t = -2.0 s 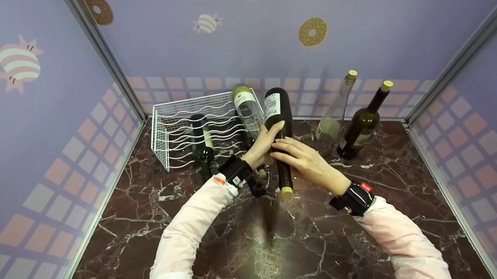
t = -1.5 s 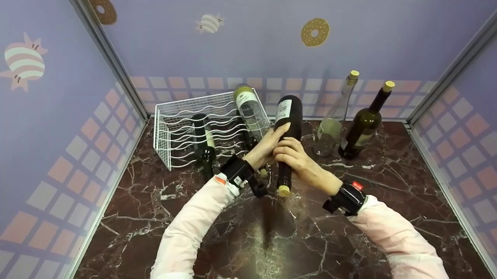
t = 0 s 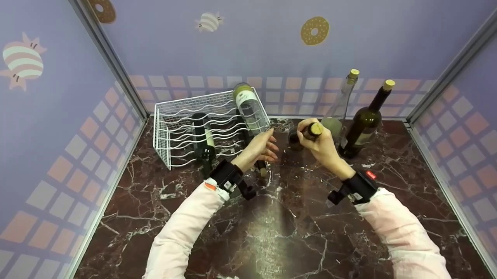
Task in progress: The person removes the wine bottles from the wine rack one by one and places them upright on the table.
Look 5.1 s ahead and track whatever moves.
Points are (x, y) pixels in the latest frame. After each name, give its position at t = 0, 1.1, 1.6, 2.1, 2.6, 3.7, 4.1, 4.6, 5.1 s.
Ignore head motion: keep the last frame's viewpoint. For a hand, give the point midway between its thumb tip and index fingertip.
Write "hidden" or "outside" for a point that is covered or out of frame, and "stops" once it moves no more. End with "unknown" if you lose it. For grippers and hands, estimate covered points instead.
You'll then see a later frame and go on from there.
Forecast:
tall dark brown wine bottle: (302, 135) (307, 124) (305, 123) (305, 122) (305, 119) stops
left hand: (271, 133) (259, 142) (259, 143) (258, 142) (259, 142) (251, 138) (248, 137) (246, 133) (246, 123)
right hand: (297, 129) (306, 100) (304, 98) (303, 96) (302, 93) (302, 88) (312, 86) (310, 102) (292, 134)

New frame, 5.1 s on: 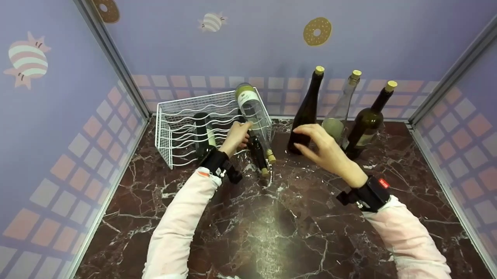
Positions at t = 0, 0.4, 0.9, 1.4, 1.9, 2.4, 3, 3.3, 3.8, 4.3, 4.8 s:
clear glass wine bottle: (254, 115) (254, 115) (254, 115) (254, 115) (254, 114) (254, 115) (254, 113) (252, 108) (254, 107) (259, 114) (270, 124)
left hand: (247, 123) (241, 113) (252, 110) (252, 108) (253, 109) (251, 109) (249, 108) (247, 104) (249, 104) (255, 111) (269, 118)
right hand: (293, 134) (292, 143) (290, 147) unknown

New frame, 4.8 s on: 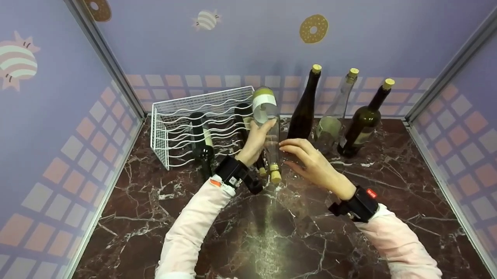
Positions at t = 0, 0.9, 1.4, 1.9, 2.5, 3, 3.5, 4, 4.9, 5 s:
clear glass wine bottle: (267, 124) (280, 135) (281, 138) (283, 146) (284, 156) (286, 163) (290, 166) (301, 164) (349, 153) (354, 150)
left hand: (266, 117) (282, 129) (282, 132) (286, 139) (285, 145) (287, 150) (272, 151) (267, 152) (258, 157) (258, 157)
right hand: (281, 152) (277, 154) (276, 155) (279, 157) (279, 161) (281, 160) (288, 153) (303, 145) (359, 125) (365, 124)

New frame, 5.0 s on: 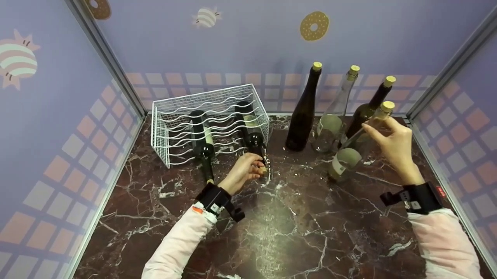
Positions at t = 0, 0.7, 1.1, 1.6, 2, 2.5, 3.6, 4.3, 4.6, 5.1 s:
clear glass wine bottle: (355, 148) (368, 145) (372, 146) (375, 145) stops
left hand: (258, 155) (256, 156) (255, 157) (255, 158) (251, 158) (243, 155) (243, 157) (188, 134) (163, 126) (152, 131)
right hand: (365, 121) (381, 119) (384, 118) (389, 116) (389, 115) (411, 105) (327, 138) (298, 142) (293, 141) (282, 144)

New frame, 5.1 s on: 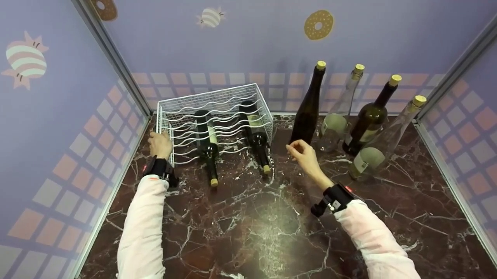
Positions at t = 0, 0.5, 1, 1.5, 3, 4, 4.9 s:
dark green wine bottle: (256, 133) (256, 133) (256, 133) (256, 134) (258, 137) (263, 144) (269, 153)
right hand: (286, 144) (274, 148) (263, 151) (256, 153) (261, 157) (276, 166) (295, 168)

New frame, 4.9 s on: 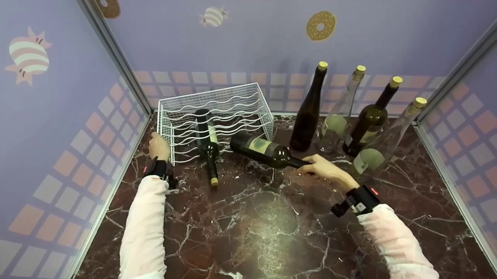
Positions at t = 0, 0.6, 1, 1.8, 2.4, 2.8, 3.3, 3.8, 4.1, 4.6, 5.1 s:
dark green wine bottle: (269, 153) (272, 153) (273, 155) (274, 160) (276, 161) (276, 158) (278, 147) (285, 144) (291, 147) (307, 143) (329, 141)
left hand: (156, 135) (160, 129) (217, 125) (265, 155) (265, 161) (265, 159) (269, 152) (281, 153) (288, 156) (286, 153) (273, 150)
right hand: (295, 168) (302, 167) (305, 167) (309, 167) (307, 166) (304, 146) (307, 125) (293, 117) (293, 117) (310, 116) (333, 113)

